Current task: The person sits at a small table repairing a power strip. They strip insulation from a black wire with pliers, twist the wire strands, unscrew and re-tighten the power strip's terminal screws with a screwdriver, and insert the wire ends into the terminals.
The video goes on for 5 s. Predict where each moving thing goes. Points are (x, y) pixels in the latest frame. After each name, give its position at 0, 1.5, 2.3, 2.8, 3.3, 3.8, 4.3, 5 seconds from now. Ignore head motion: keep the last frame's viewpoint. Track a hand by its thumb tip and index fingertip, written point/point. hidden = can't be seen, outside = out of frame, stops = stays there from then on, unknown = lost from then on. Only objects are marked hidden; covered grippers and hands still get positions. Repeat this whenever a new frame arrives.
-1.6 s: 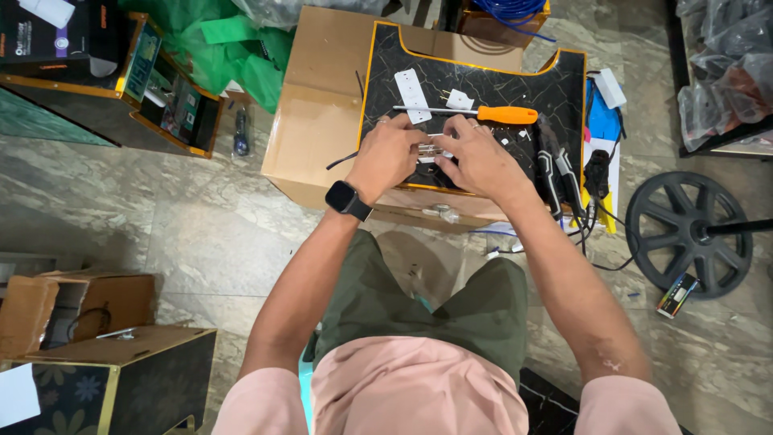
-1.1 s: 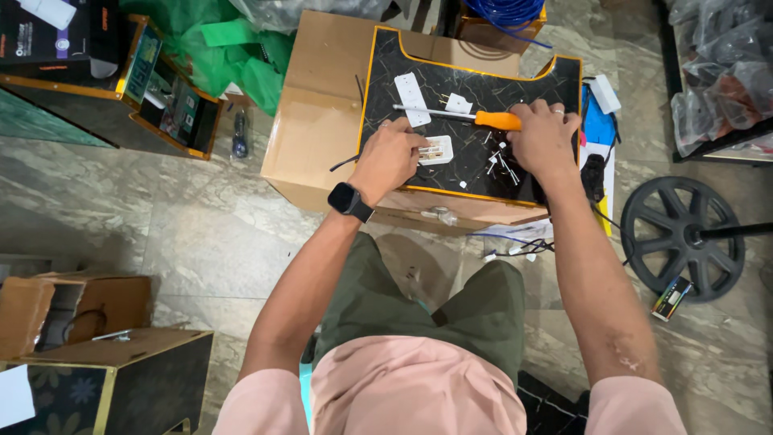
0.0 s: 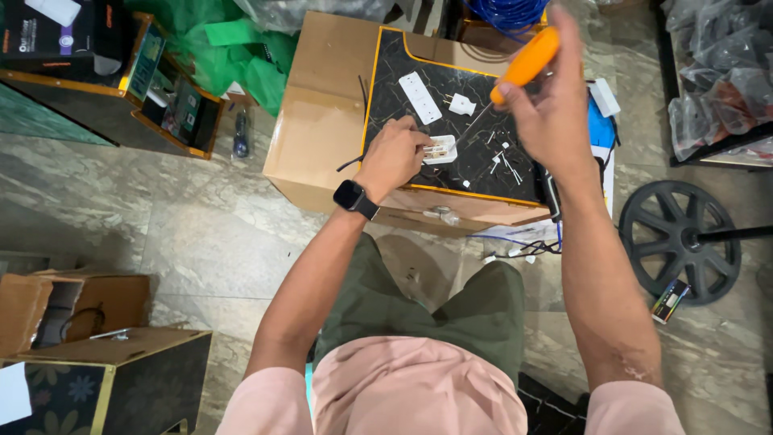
orange-handled screwdriver: (501, 93) (484, 95) (476, 95) (470, 94) (479, 91) stops
left hand: (419, 148)/(430, 144) (418, 154)/(429, 149) (420, 150)/(424, 148) (420, 151)/(425, 148) (421, 150)/(425, 146) (421, 150)/(425, 145) (419, 162)/(422, 158) (416, 159)/(423, 155)
right hand: (506, 87)/(557, 14) (487, 89)/(537, 25) (485, 49)/(524, 39) (497, 62)/(517, 46) (493, 60)/(518, 47) (489, 63)/(520, 45) (490, 69)/(513, 49) (490, 82)/(520, 51)

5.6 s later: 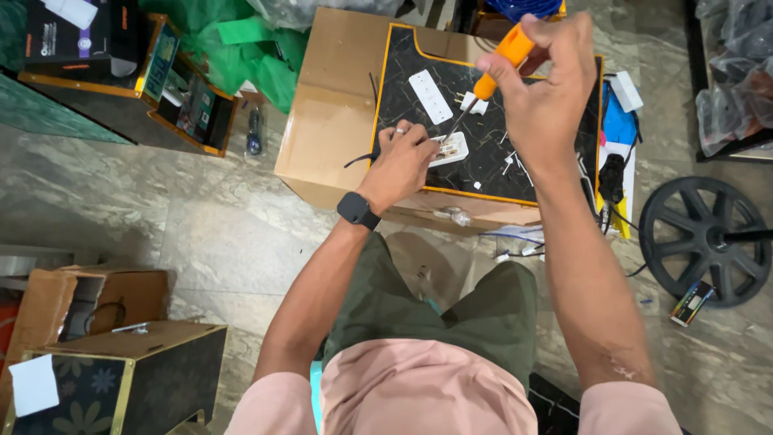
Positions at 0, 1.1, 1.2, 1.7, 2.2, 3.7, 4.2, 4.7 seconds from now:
right hand: (490, 53)/(522, 24) (487, 62)/(523, 28) (491, 65)/(519, 30) (485, 67)/(512, 33) (478, 71)/(514, 42) (498, 91)/(551, 40) (504, 69)/(522, 47) (506, 69)/(530, 49)

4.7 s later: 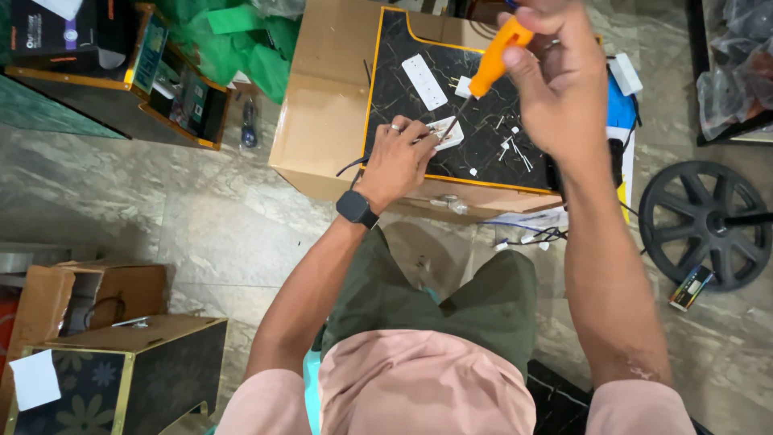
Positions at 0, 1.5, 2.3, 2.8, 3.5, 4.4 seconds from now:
orange-handled screwdriver: (482, 82) (490, 86) (517, 111) (489, 118) (501, 127) (501, 127)
black power cord: (351, 164) (351, 164) (375, 208) (381, 203) (388, 194) hidden
left hand: (431, 155)/(438, 143) (430, 154)/(436, 147) (426, 155)/(431, 131) (409, 158)/(414, 138) (415, 136)/(412, 127) (406, 152)/(412, 143)
right hand: (501, 53)/(526, 31) (500, 49)/(536, 29) (511, 117)/(488, 98) (457, 165)/(439, 140) (436, 156)/(429, 147) (435, 153)/(430, 145)

